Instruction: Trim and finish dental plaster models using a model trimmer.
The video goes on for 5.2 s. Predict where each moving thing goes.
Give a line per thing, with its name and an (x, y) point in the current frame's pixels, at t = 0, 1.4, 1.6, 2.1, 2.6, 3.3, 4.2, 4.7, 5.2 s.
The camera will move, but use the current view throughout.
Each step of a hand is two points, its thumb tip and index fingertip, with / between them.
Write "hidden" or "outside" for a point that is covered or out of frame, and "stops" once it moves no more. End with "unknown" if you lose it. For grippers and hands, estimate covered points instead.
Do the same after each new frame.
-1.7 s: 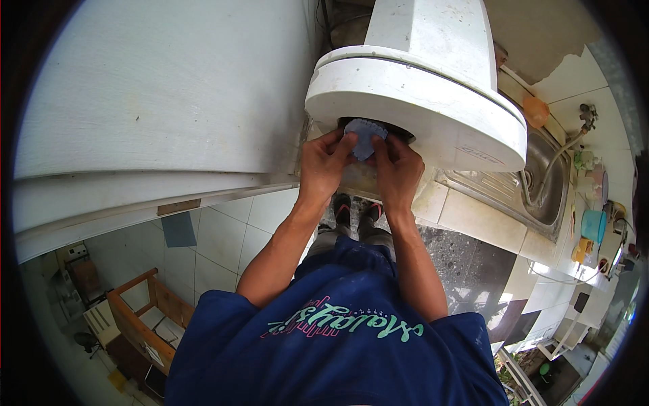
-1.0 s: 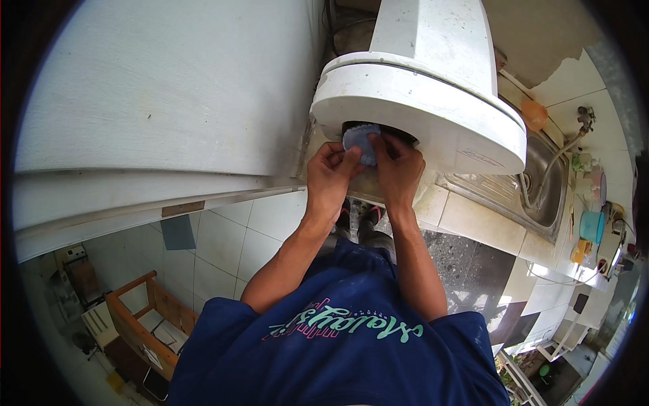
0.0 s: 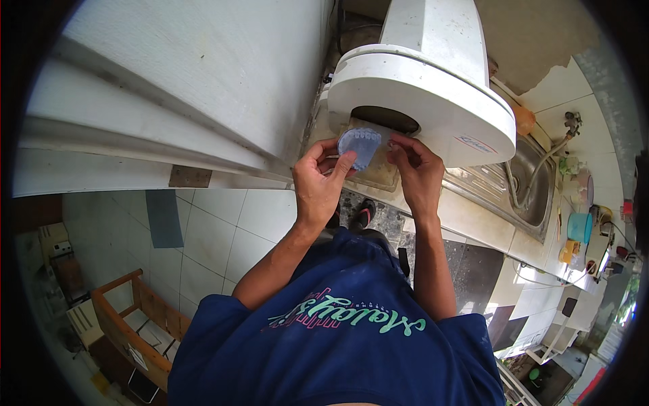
blue dental plaster model: (360, 147) (382, 149) (381, 145) (382, 142) (374, 143) (377, 134) (379, 140) (377, 132) (379, 124)
left hand: (356, 154)/(347, 144) (368, 143)/(371, 136) (364, 138)/(367, 133) (367, 137)/(369, 128) (365, 136)/(359, 131) (369, 131)/(370, 136) (363, 135)/(368, 133) (362, 127)/(362, 126) (362, 118)/(362, 116)
right hand: (395, 145)/(393, 139) (397, 161)/(396, 138) (402, 154)/(392, 137) (401, 151)/(394, 140) (376, 155)/(378, 141) (383, 141)/(381, 137) (389, 154)/(391, 130) (398, 143)/(392, 137) (391, 137)/(387, 133)

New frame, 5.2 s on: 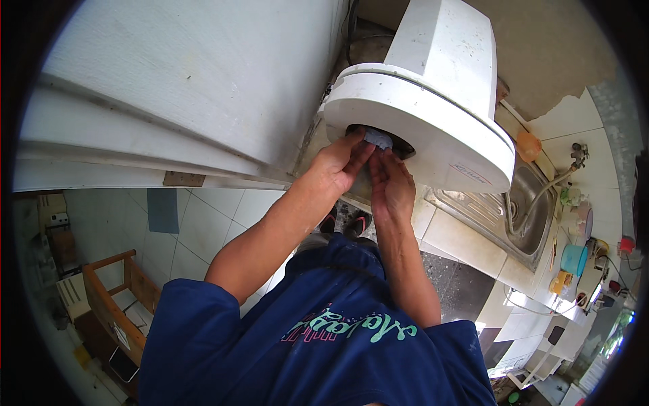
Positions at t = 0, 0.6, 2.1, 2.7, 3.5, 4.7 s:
left hand: (362, 132)/(362, 129) (357, 131)/(360, 129) (356, 146)/(359, 142) (360, 136)/(361, 131) stops

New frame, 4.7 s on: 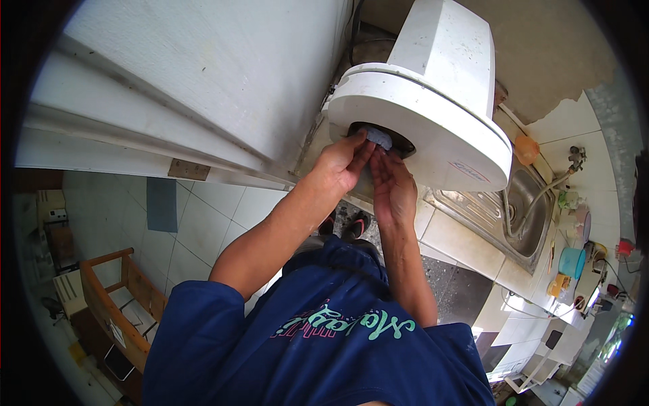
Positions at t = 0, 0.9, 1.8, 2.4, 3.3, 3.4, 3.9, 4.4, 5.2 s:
blue dental plaster model: (378, 138) (375, 150) (380, 147) (377, 146) (373, 147) (375, 147) (375, 146) (375, 146) (371, 156)
left hand: (363, 133)/(364, 130) (362, 145)/(360, 146) (364, 138)/(362, 147) (361, 140)/(359, 148) (367, 144)/(366, 140) (366, 143)/(367, 141) (366, 140)/(370, 139) (365, 141)/(369, 140) (359, 145)/(364, 143)
right hand: (393, 158)/(388, 149) (377, 164)/(386, 151) stops

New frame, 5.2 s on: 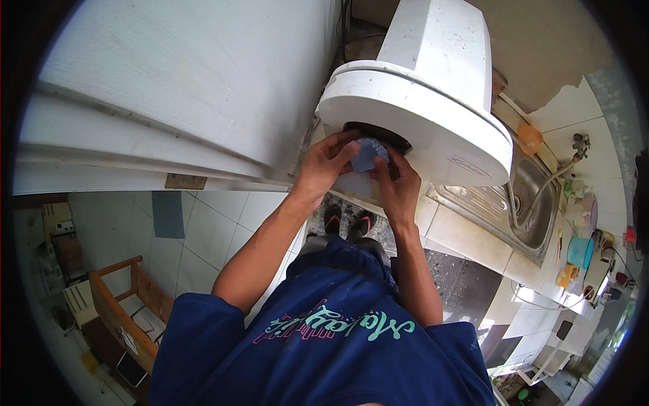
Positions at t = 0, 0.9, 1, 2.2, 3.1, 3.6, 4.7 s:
blue dental plaster model: (369, 154) (370, 164) (374, 169) (363, 213) (380, 165) (383, 176) (386, 192)
left hand: (356, 144)/(361, 141) (351, 161)/(355, 150) (352, 169)/(357, 154) (350, 199)/(357, 182) (367, 165)/(376, 151) (368, 173)/(377, 160) (384, 186)/(376, 158)
right hand: (378, 159)/(385, 147) (378, 172)/(382, 165) (379, 177)/(385, 167) (384, 205)/(391, 190) (385, 176)/(389, 164) (405, 184)/(398, 165) (401, 207)/(392, 176)

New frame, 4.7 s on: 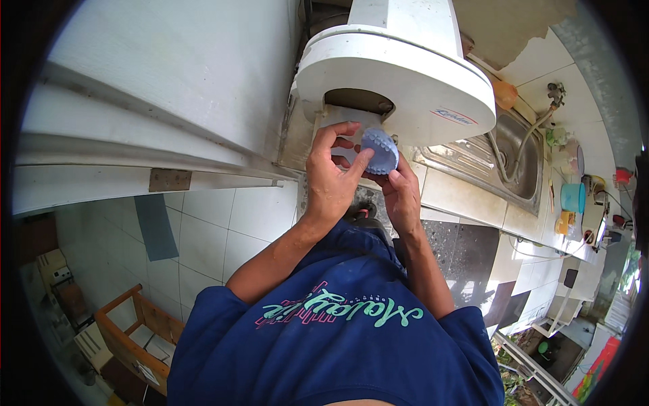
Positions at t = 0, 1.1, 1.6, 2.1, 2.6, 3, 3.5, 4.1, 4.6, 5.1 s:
blue dental plaster model: (379, 151) (543, 216) stops
yellow dental plaster model: (562, 227) (562, 227) (551, 220) (549, 197) (431, 178) (364, 160) (362, 137) (354, 119) (353, 116) (352, 114)
left hand: (373, 152)/(360, 127) (498, 185)/(494, 180) (494, 180)/(490, 176) (495, 185)/(490, 180) (405, 171)/(397, 151) (356, 143)/(357, 138) (348, 125)/(351, 121) (340, 109)/(347, 111) stops
right hand: (393, 170)/(379, 143) (535, 214)/(535, 216) (545, 223)/(542, 230) (545, 198)/(546, 197) (415, 160)/(424, 138) (392, 151)/(392, 132) (373, 143)/(371, 135) (371, 124)/(373, 120) stops

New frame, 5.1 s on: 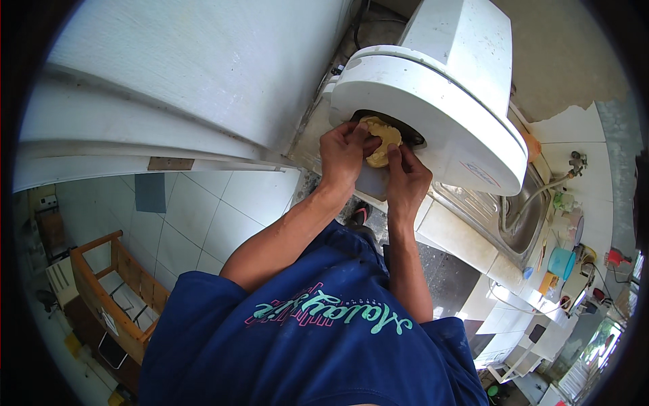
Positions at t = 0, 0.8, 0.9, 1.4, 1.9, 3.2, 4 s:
left hand: (364, 123)/(373, 125) (371, 121)/(378, 128) (372, 122)/(378, 129) (378, 120)/(380, 133) (380, 123)/(383, 134) (360, 123)/(369, 126) (361, 113)/(371, 122)
right hand: (394, 148)/(396, 143) (392, 151)/(393, 155) (392, 150)/(393, 155) (393, 151)/(392, 158) (395, 151)/(394, 159) (390, 148)/(395, 143) (392, 141)/(393, 139)

